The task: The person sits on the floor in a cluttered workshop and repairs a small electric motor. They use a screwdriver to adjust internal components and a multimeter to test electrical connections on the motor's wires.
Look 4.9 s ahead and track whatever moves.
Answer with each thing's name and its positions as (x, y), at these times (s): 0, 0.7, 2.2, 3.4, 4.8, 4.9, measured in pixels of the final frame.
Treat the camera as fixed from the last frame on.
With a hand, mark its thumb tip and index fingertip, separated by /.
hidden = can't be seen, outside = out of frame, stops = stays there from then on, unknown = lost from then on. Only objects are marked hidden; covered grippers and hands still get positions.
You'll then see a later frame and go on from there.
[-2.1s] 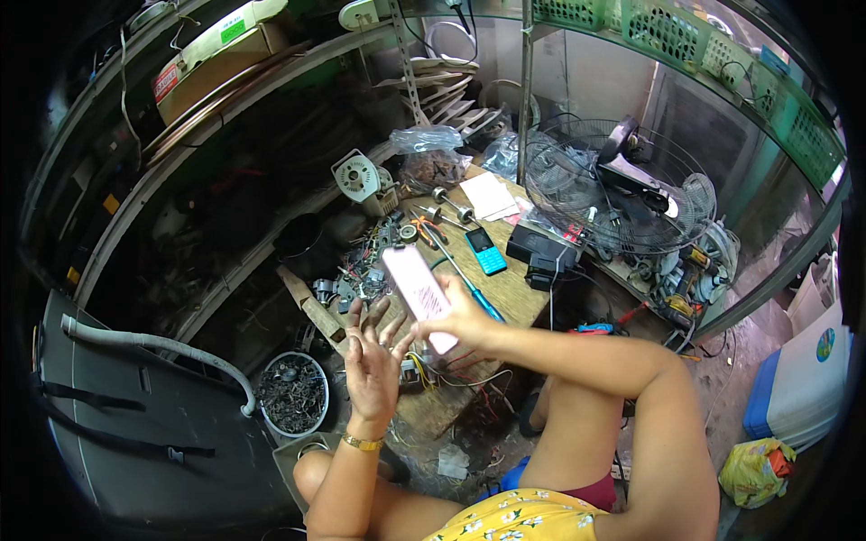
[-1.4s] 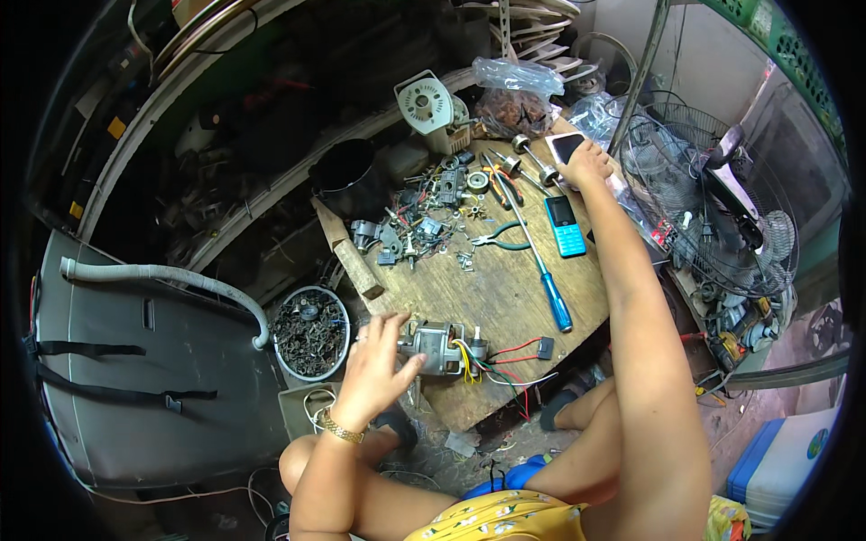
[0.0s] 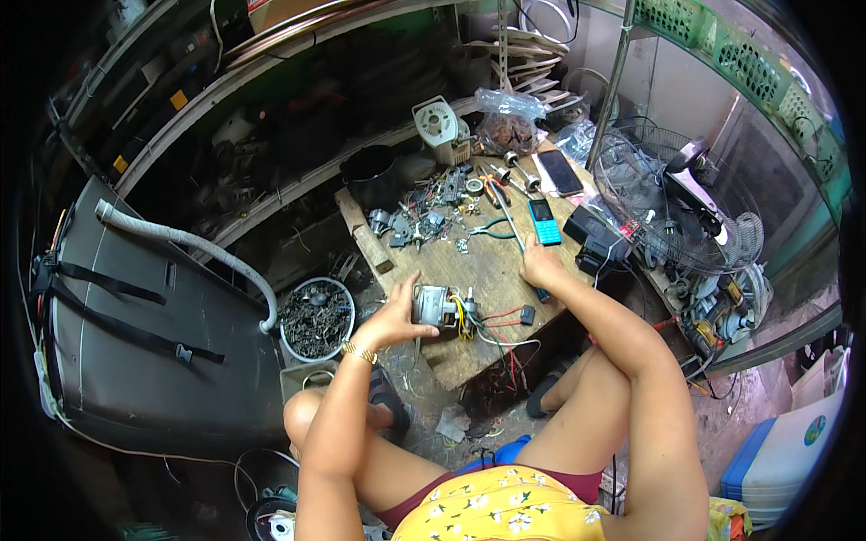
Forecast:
black fan base with cord: (693, 192) (693, 192) (693, 192) (693, 192) (727, 174) (735, 173)
left hand: (436, 331)/(417, 272) (415, 342)/(401, 340) (384, 278)/(370, 254) (412, 316)/(408, 284) (600, 257)/(596, 243) (615, 239)/(599, 215)
right hand: (524, 268)/(534, 244) (515, 254)/(521, 230) (491, 262)/(492, 238) (632, 171)/(654, 151) (750, 267)/(762, 225) (761, 281)/(773, 236)

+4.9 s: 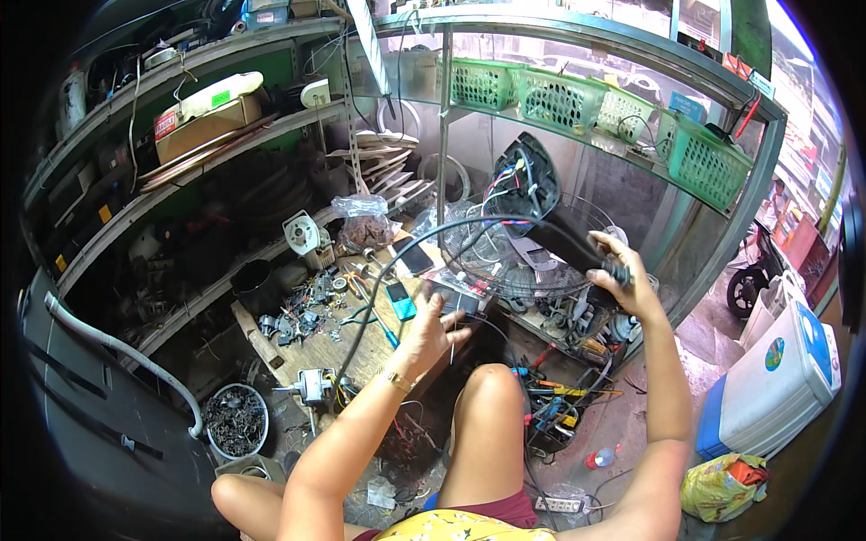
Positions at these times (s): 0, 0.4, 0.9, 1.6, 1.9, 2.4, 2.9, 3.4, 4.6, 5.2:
metal fan motor with wires: (318, 387) (318, 387) (318, 387) (318, 387) (318, 387) (316, 384) (330, 383) (356, 379) (303, 367) (203, 322)
black fan base with cord: (541, 203) (588, 142) (307, 376) (336, 472) (335, 490) (334, 480) (325, 465) (306, 455) (313, 430) (252, 409)
left hand: (430, 295)/(429, 281) (370, 265)/(307, 210) (333, 517)/(326, 507) (322, 530)/(270, 473) (342, 491)/(308, 457) (329, 465)/(303, 452) (333, 450)/(295, 446) (310, 435)/(268, 436) (324, 400)/(266, 376) (224, 351)/(259, 347)
right hand: (590, 278)/(594, 237) (641, 243)/(640, 187) (462, 370)/(402, 303) (336, 447)/(319, 439) (324, 478)/(297, 464) (327, 402)/(305, 363) (326, 386)/(320, 363) (362, 368)/(364, 350) (308, 370)/(312, 323) (187, 293)/(199, 275)

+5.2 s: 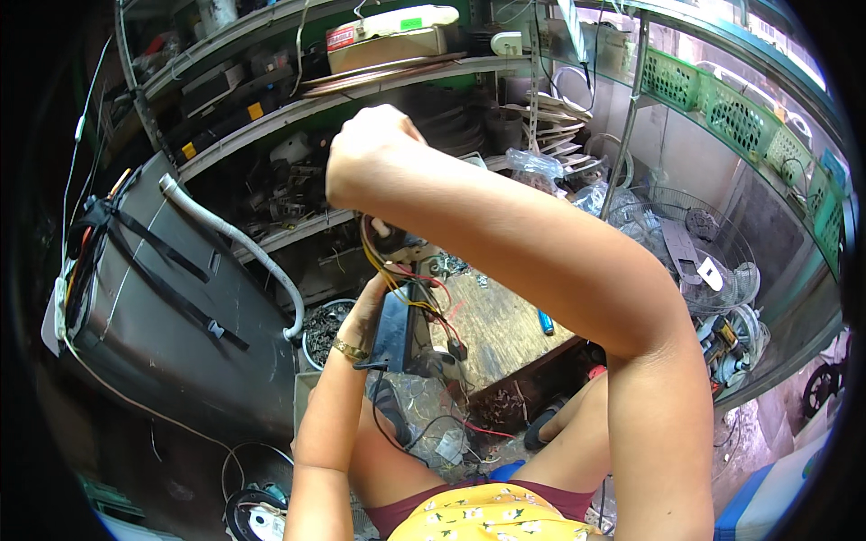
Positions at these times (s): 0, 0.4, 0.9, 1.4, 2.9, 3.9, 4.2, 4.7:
metal fan motor with wires: (388, 230) (378, 255) (381, 257) (329, 240) (343, 206) (357, 197) (347, 203) (354, 198)
black fan base with cord: (395, 331) (402, 340) (396, 356) (381, 335) (379, 304) (386, 289) stops
left hand: (389, 266)/(423, 271) (397, 266)/(418, 271) (378, 264)/(354, 241) (323, 251)/(355, 231) (286, 254)/(306, 226) (300, 236)/(320, 240) (294, 245)/(314, 246) (298, 239)/(318, 240)
right hand: (367, 198)/(383, 183) (401, 218)/(402, 202) (371, 236)/(387, 209) (425, 390)/(416, 332) (478, 256)/(470, 251) (474, 265)/(468, 261) (474, 267)/(466, 264) (475, 268)/(465, 269)

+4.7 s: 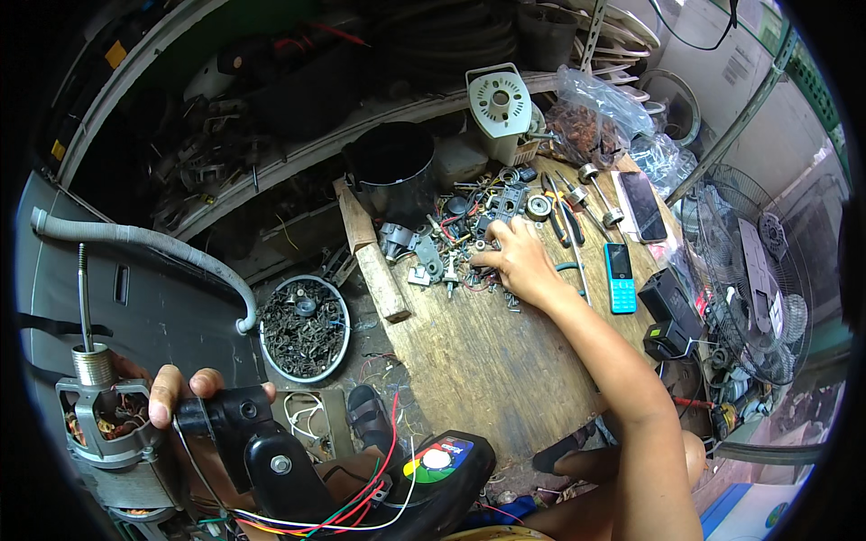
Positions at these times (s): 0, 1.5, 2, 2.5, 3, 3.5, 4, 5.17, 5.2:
metal fan motor with wires: (119, 450) (119, 450) (121, 447) (138, 451) (126, 447) (135, 438) (123, 444) (141, 448) (141, 446)
black fan base with cord: (332, 500) (336, 499) (336, 497) (311, 521) (323, 525) (325, 511) (329, 519) (323, 531) (324, 529)
left hand: (120, 434)/(150, 428) (122, 426)/(152, 430) (127, 423)/(158, 420) (171, 404)/(188, 407) (149, 415)/(155, 385) (162, 396)/(167, 365) (151, 394)/(163, 398) (170, 405)/(176, 408) (173, 402)/(180, 406)
right hand: (496, 266)/(480, 265) (484, 249)/(461, 243) (485, 243)/(461, 238) (475, 252)/(460, 243) (473, 248)/(469, 239) (477, 253)/(481, 246) (504, 294)/(506, 289) (470, 269)/(470, 261) (472, 262)/(471, 255)

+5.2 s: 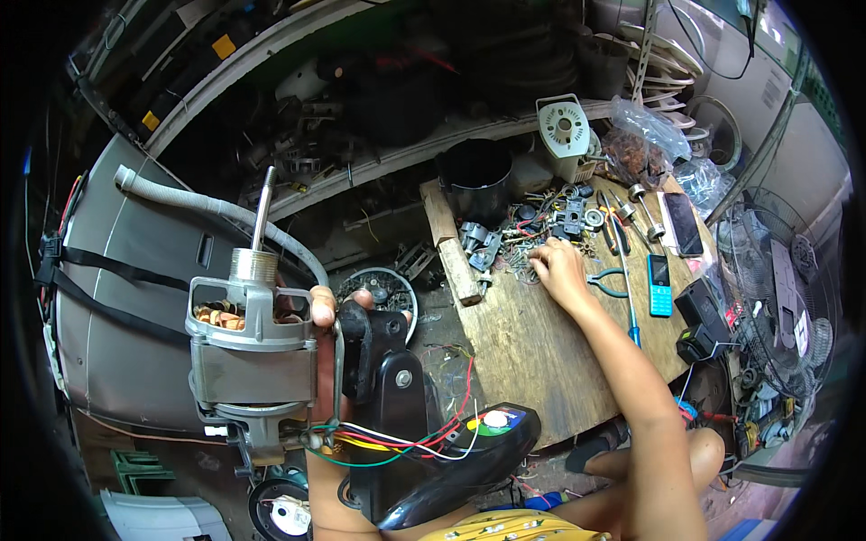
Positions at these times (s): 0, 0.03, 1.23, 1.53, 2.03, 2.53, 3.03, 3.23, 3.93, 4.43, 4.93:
metal fan motor with wires: (252, 357) (251, 356) (255, 356) (260, 352) (271, 364) (290, 377) (301, 370) (303, 368) (305, 365) stops
black fan base with cord: (406, 440) (406, 439) (411, 441) (413, 445) (416, 456) (417, 467) (426, 466) stops
small screw: hidden hidden (539, 235) (524, 252) (463, 315) (432, 340) (436, 340) (434, 341) (436, 339) stops
left hand: (295, 322)/(304, 323) (298, 320)/(307, 323) (303, 318)/(314, 317) (304, 312)/(322, 317) (291, 340)/(344, 325) (298, 355)/(358, 333) (303, 348)/(364, 327) (309, 351)/(361, 321) (305, 345)/(365, 322) (309, 336)/(369, 321) (304, 342)/(369, 313)
right hand: (533, 267)/(534, 261) (535, 262)/(535, 255) (539, 242)/(542, 239) (516, 314)/(520, 313) (474, 320)/(465, 301) (444, 349)/(434, 335) (442, 351)/(438, 336) (443, 351)/(438, 335) (441, 351)/(448, 337) (445, 353)/(454, 341) (441, 353)/(469, 344)

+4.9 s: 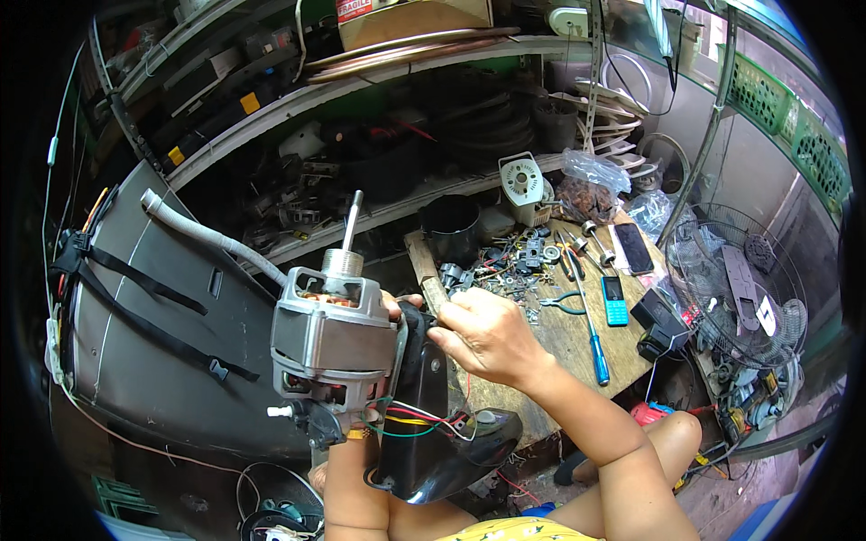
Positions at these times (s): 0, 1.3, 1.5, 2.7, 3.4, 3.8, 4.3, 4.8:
metal fan motor with wires: (333, 338) (345, 308) (349, 308) (369, 308) (367, 320) (359, 327) stops
long blue-handled screwdriver: (590, 323) (615, 299) (629, 334) (639, 329) (649, 341) stops
small screw: (433, 322) (442, 315) (446, 316) (465, 317) (468, 325) (460, 326) stops
left hand: (336, 321)/(381, 305) (356, 308)/(396, 280) (372, 305)/(412, 279) (369, 308)/(409, 286) (366, 309)/(408, 292) (361, 309)/(408, 297) (361, 310)/(412, 309) (360, 318)/(411, 304)
right hand: (432, 331)/(451, 326) (655, 371)/(660, 361) (730, 368)/(739, 348) (746, 354)/(768, 329) (770, 388)/(785, 344) (777, 374)/(800, 332) (770, 379)/(787, 344) (781, 362)/(797, 324)

